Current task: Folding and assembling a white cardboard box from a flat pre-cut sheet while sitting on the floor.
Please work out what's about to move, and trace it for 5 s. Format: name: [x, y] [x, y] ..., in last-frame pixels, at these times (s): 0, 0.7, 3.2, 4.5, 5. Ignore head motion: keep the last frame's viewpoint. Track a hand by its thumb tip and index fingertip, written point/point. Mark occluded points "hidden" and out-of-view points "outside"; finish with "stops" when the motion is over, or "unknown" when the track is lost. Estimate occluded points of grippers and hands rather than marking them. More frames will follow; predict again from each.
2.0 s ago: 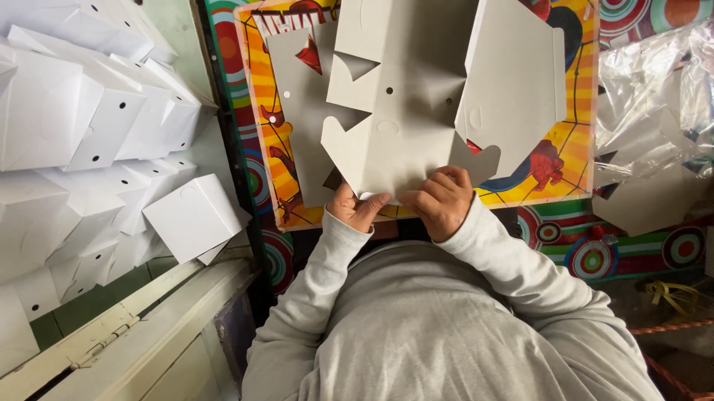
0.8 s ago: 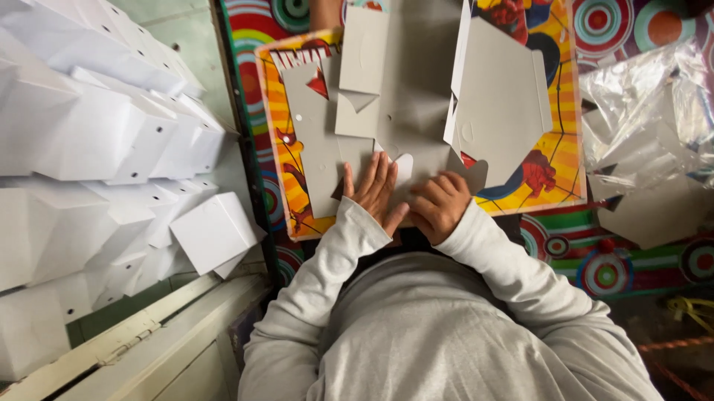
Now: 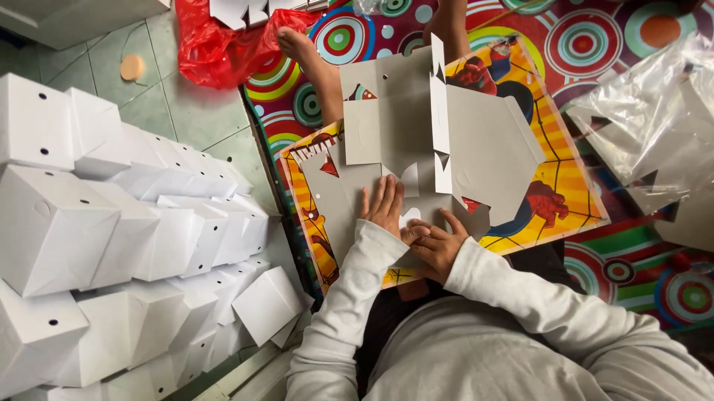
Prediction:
white cardboard box blank: [399, 156] [403, 159] [365, 209] [369, 203] [369, 203]
left hand: [429, 232]/[402, 183] [405, 172]/[385, 128] [374, 279]/[369, 258] unknown

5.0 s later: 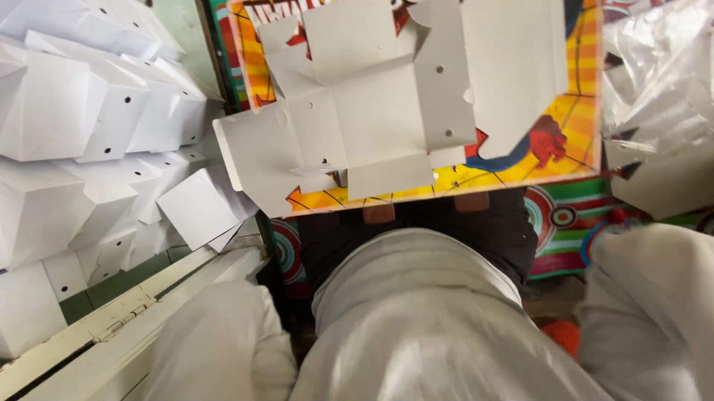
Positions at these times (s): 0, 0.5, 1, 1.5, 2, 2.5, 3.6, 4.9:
white cardboard box blank: [366, 114] [373, 128] [372, 114] [368, 121] [342, 129] [347, 134] [367, 126] [385, 107]
left hand: [354, 326]/[338, 281] [384, 178]/[389, 163] [388, 154]/[377, 167] [400, 164]/[396, 171] [400, 167]/[401, 174] [367, 173]/[364, 173] [349, 187]/[349, 190] [399, 151]/[400, 166]
right hand: [566, 266]/[558, 216] [463, 162]/[469, 154] [460, 151]/[457, 150] [424, 165]/[429, 163] [422, 169]/[437, 159] [401, 173]/[419, 166] [399, 154]/[415, 156] [392, 146]/[400, 155]

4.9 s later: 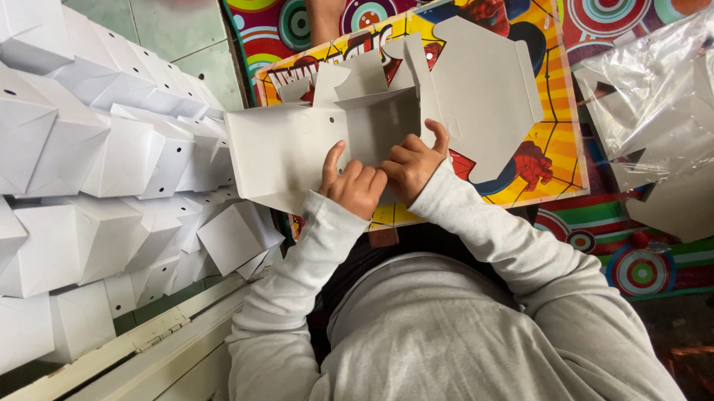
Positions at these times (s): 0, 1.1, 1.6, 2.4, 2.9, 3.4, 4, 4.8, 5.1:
white cardboard box blank: [363, 128] [360, 123] [373, 118] [346, 153] [341, 200] [360, 178] [356, 170] [369, 161] [374, 156]
left hand: [377, 165]/[381, 178] [346, 172]/[350, 160] [359, 174]/[361, 173] [331, 161]/[316, 169] [341, 174]/[338, 161] [357, 180]/[353, 174] [356, 217]/[353, 205] [368, 206]/[367, 210] [367, 203]/[365, 206]
right hand: [380, 163]/[389, 171] [381, 168]/[389, 163] [381, 173]/[392, 163] [419, 194]/[410, 168] [393, 260]/[379, 261] [390, 222]/[380, 199] [379, 209]/[394, 189] [389, 198]/[402, 192] [399, 185]/[411, 180]

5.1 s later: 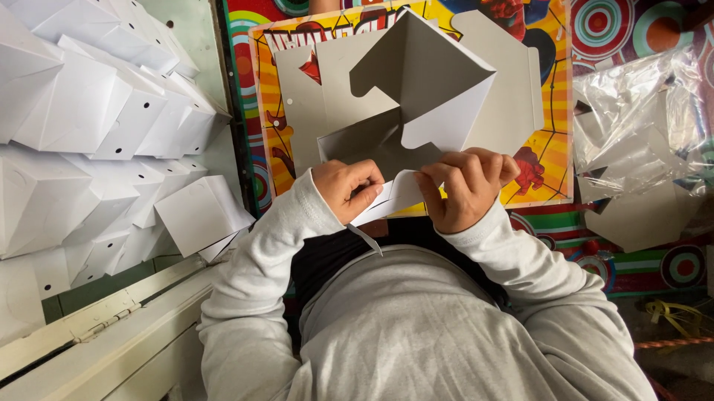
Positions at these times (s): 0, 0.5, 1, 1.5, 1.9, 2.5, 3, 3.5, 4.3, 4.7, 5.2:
white cardboard box blank: [390, 139] [383, 143] [373, 148] [375, 141] [375, 130] [373, 123] [370, 117] [375, 123] [367, 125] [364, 131] [368, 118]
left hand: [376, 189]/[373, 192] [383, 191]/[382, 192] [389, 196]/[387, 199] [380, 199]/[381, 185] [383, 205]/[377, 198] [376, 177]/[367, 178] [375, 173]/[365, 174] [386, 181]/[377, 185] [382, 178]/[376, 173] [390, 172]/[379, 151] [399, 170]/[390, 160]
right hand: [415, 173]/[427, 169] [406, 186]/[414, 180] [397, 201]/[402, 197] [409, 178]/[397, 170] [402, 169]/[400, 172] [401, 161]/[409, 160] [392, 162]/[407, 161] [394, 171]/[408, 167] [398, 177]/[391, 171] [404, 183]/[383, 176] [387, 176]/[377, 169]

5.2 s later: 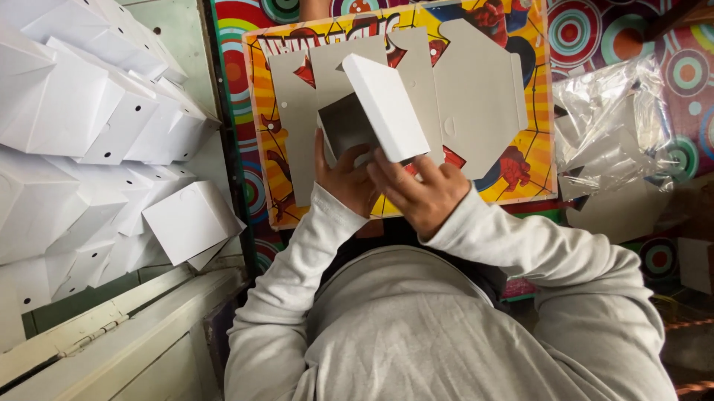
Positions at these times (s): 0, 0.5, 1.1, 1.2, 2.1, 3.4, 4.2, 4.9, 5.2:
white cardboard box blank: [366, 125] [392, 132] [391, 174] [395, 172] [387, 156] [415, 207] [411, 211] [400, 192] [398, 197]
left hand: [395, 174]/[386, 165] [371, 206]/[293, 143] [366, 206]/[314, 144] [371, 206]/[315, 139] [385, 213]/[325, 140] [424, 264]/[365, 190] [411, 262]/[376, 194] [405, 246]/[369, 160] [388, 234]/[363, 146]
right hand: [387, 179]/[377, 172] [455, 149]/[454, 156] [439, 169]/[445, 166] [432, 172]/[441, 166] [416, 186]/[448, 157] [429, 247]/[406, 202] [448, 216]/[419, 209] [446, 245]/[431, 166] [424, 239]/[411, 146]

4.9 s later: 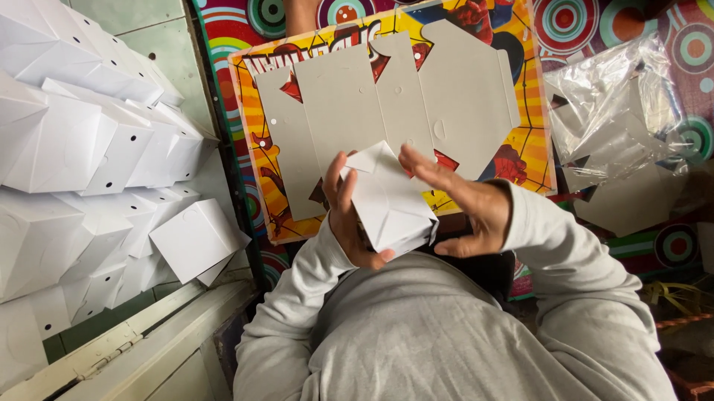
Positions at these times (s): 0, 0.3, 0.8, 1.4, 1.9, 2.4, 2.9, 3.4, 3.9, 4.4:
white cardboard box blank: [386, 200] [386, 205] [360, 198] [359, 203] [359, 204] [354, 204] [354, 200] [373, 199] [381, 217] [339, 215]
left hand: [397, 253]/[352, 171] [379, 243]/[347, 156] [377, 222]/[335, 175] [379, 235]/[321, 179] [373, 242]/[320, 183] [374, 240]/[315, 183] [381, 239]/[315, 179] [370, 244]/[335, 194] [340, 258]/[335, 199] [287, 256]/[278, 203]
right hand: [437, 251]/[411, 174] [415, 245]/[394, 153] [383, 228]/[390, 141] [382, 232]/[383, 159] [382, 232]/[381, 164] [370, 234]/[380, 166] [376, 230]/[379, 163] [387, 218]/[386, 189] [434, 239]/[407, 163] [391, 213]/[381, 153]

